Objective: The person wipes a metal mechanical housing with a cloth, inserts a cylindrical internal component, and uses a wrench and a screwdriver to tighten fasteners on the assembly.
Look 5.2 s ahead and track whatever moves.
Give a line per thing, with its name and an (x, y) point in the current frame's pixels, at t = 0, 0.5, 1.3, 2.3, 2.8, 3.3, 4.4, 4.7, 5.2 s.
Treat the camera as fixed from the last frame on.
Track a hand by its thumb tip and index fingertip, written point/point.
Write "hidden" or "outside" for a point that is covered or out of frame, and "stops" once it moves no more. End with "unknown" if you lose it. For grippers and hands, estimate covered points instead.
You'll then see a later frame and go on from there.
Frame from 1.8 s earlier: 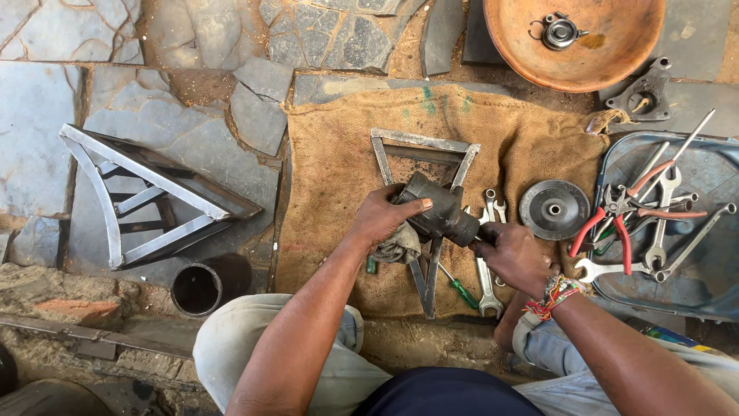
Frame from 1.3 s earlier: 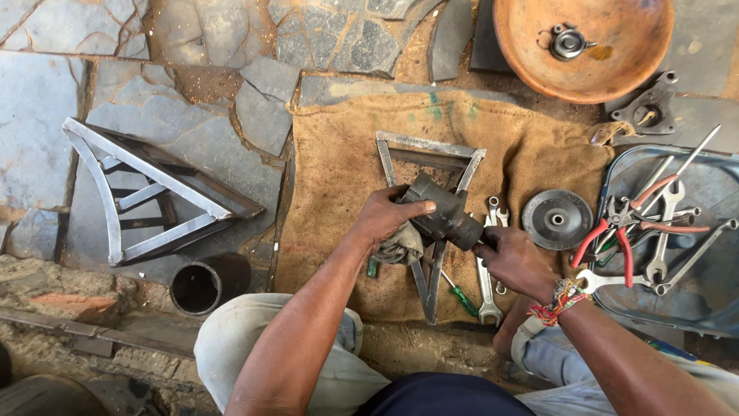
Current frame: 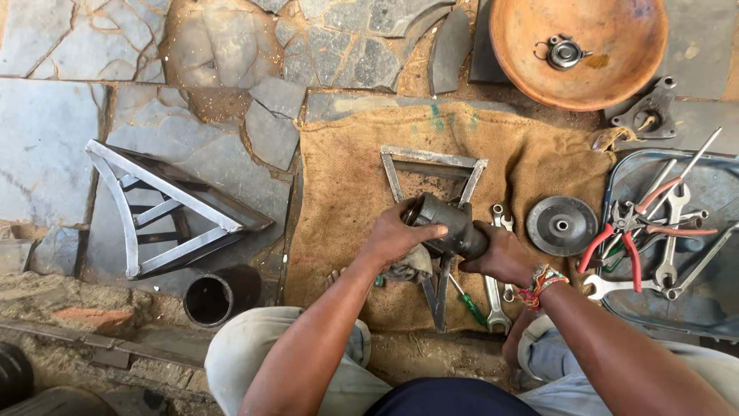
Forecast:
dark metal pump housing with shaft: (446, 225) (452, 225) (474, 245) (489, 248) stops
dirty grey rag: (410, 265) (424, 272) hidden hidden hidden hidden hidden hidden hidden
left hand: (444, 234)/(417, 201) (456, 251)/(419, 196) (466, 294)/(429, 220) (477, 293)/(437, 223) (478, 292)/(437, 222) (478, 294)/(437, 223) (476, 295)/(435, 224) (474, 292)/(433, 221) (472, 283)/(431, 223)
right hand: (462, 270)/(472, 226) (468, 267)/(479, 228) (518, 251)/(514, 248) (516, 264)/(515, 252) stops

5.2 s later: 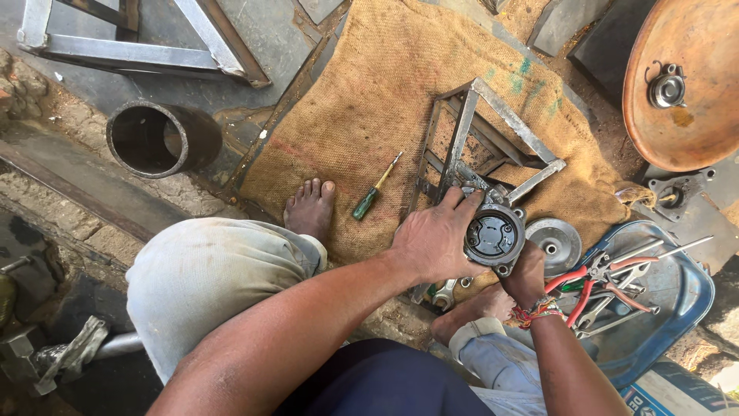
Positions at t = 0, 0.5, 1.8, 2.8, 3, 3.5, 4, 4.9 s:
dark metal pump housing with shaft: (493, 236) (495, 234) (481, 218) (469, 210) (465, 205) (474, 219) (469, 211) (479, 224)
dirty grey rag: hidden hidden hidden (425, 229) (419, 224) (401, 231) (409, 228) hidden
left hand: (486, 274)/(473, 191) (484, 274)/(476, 189) (494, 256)/(473, 204) (465, 193)/(443, 183) (454, 186)/(438, 186) (435, 182)/(436, 186) (436, 183)/(442, 175) (470, 249)/(485, 219)
right hand: (493, 254)/(501, 246) (495, 256)/(501, 245) (488, 247)/(496, 231) (506, 241)/(495, 260) (499, 237)/(491, 246) (495, 244)/(500, 259) (475, 242)/(484, 241) (491, 250)/(502, 238)

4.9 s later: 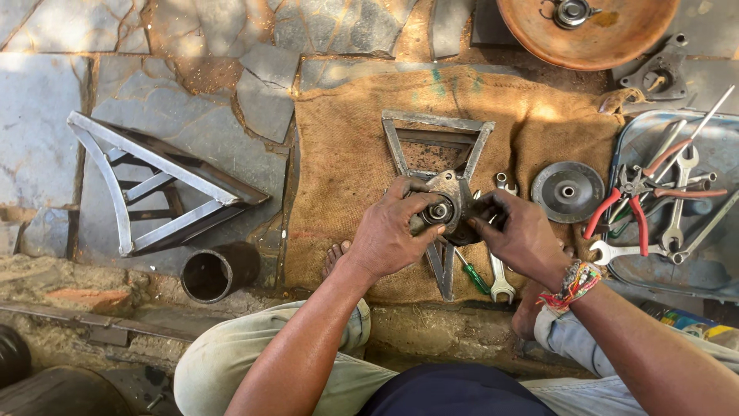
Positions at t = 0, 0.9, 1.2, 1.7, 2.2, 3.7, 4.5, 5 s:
dark metal pump housing with shaft: (445, 208) (448, 215) (449, 214) (451, 202) (459, 194) (457, 198) (457, 186) (453, 191)
long green-handled screwdriver: (468, 268) hidden hidden (555, 209) (497, 250) (471, 242) (469, 231) (465, 238)
left hand: (441, 231)/(439, 202) (449, 247)/(435, 194) (447, 247)/(434, 192) (460, 229)/(446, 171) (465, 219)/(449, 160) (451, 220)/(446, 165) (467, 214)/(449, 148) (459, 210)/(450, 176)
right hand: (474, 223)/(480, 209) (470, 289)/(481, 284) (470, 284)/(478, 285) (543, 212)/(546, 196) (503, 275)/(507, 244) (466, 254)/(468, 256) (466, 241)/(470, 244) (463, 248)/(464, 250)

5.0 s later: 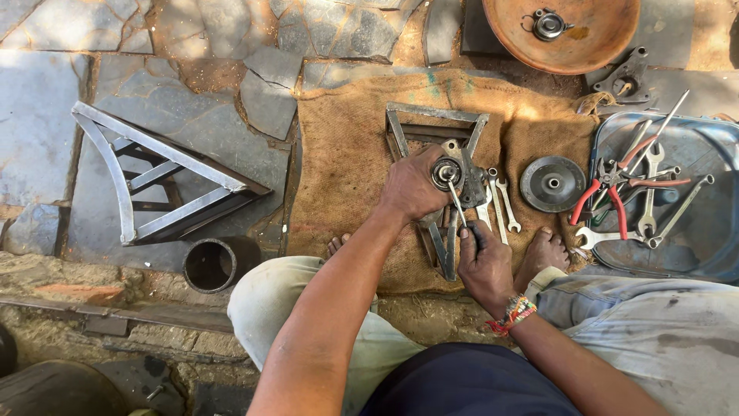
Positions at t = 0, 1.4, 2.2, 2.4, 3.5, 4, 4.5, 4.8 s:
dark metal pump housing with shaft: (454, 177) (458, 165) (459, 163) (459, 164) (466, 166) (453, 181) (445, 188) (446, 186)
long green-handled screwdriver: (464, 223) (498, 205) (465, 150) (460, 152) (519, 125) (514, 146) (502, 189) (497, 175)
left hand: (461, 193)/(450, 163) (461, 187)/(449, 153) (459, 190)/(453, 142) (455, 190)/(452, 155) (464, 192)/(450, 138) (454, 204)/(441, 149) stops
right hand: (464, 230)/(464, 233) (503, 226)/(508, 196) (461, 167)/(460, 153) (460, 165)/(468, 155) (507, 148)/(526, 116) (524, 157)/(520, 136) (520, 215)/(507, 187) (519, 206)/(513, 181)

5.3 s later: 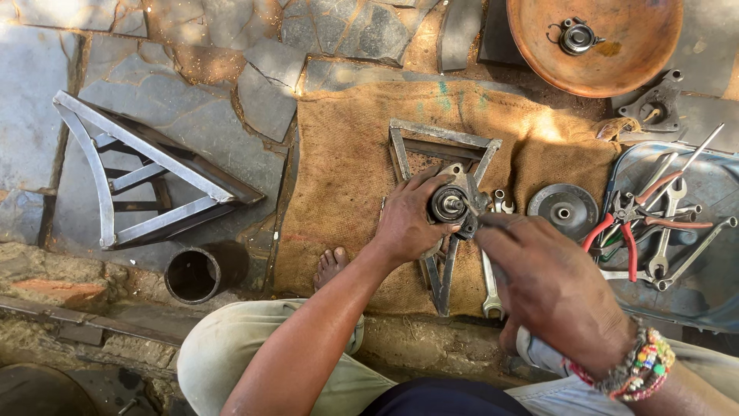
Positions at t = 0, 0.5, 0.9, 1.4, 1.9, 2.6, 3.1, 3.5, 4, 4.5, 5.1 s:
dirty grey rag: hidden hidden hidden hidden hidden hidden (422, 255) (437, 263) (473, 290) (403, 224) (416, 224)
long green-handled screwdriver: (485, 222) (495, 217) (494, 203) (517, 194) (512, 205) (550, 238) (471, 277) (482, 291) (509, 280) (543, 213) (501, 214)
left hand: (457, 234)/(447, 176) (462, 234)/(452, 176) (463, 233)/(453, 177) (460, 235)/(450, 174) (458, 234)/(447, 175) (451, 233)/(445, 167) (416, 247)/(393, 239) (447, 270)/(430, 249) (471, 306)/(472, 275) (416, 242)/(392, 208) (433, 227)/(434, 170)
right hand: (498, 263)/(481, 235) (502, 231)/(508, 220) (504, 198)/(514, 180) (534, 186)/(540, 180) (531, 208)/(530, 199) (558, 253)/(550, 224) (487, 295)/(490, 288) (488, 311)/(479, 287) (524, 289)/(500, 270) (546, 231)/(550, 213) (493, 230)/(498, 227)

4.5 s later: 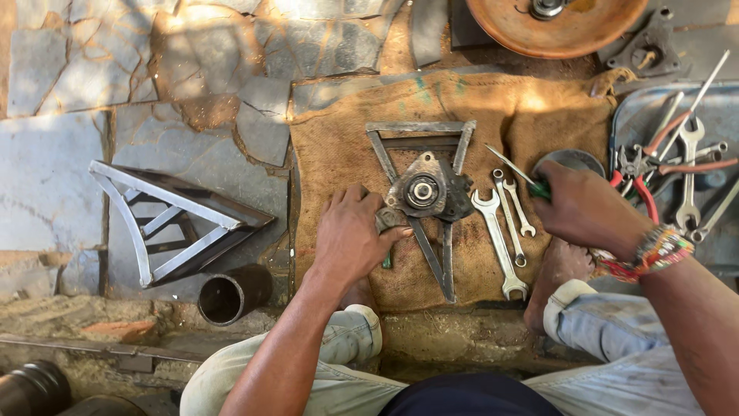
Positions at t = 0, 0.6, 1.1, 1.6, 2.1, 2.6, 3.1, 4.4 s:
dark metal pump housing with shaft: (430, 192) (429, 193) (422, 181) (425, 157) (420, 148) stops
dirty grey rag: (390, 220) (400, 217) (393, 215) (398, 184) (388, 190) (390, 186) stops
long green-handled screwdriver: (531, 183) (492, 192) (477, 190) (478, 170) (476, 154) (475, 151) (477, 153) (485, 157)
left hand: (405, 235)/(378, 206) (418, 217)/(408, 163) (410, 194)/(394, 145) (407, 165)/(387, 126) (397, 185)/(383, 140) (398, 179)/(377, 144) (401, 174)/(381, 144) (401, 172)/(385, 144)
right hand: (536, 200)/(539, 181) (486, 210)/(493, 206) (475, 207)/(476, 201) (465, 183)/(467, 163) (466, 169)/(469, 154) (465, 161)/(465, 159) (467, 163)/(467, 161) (470, 164)/(470, 165)

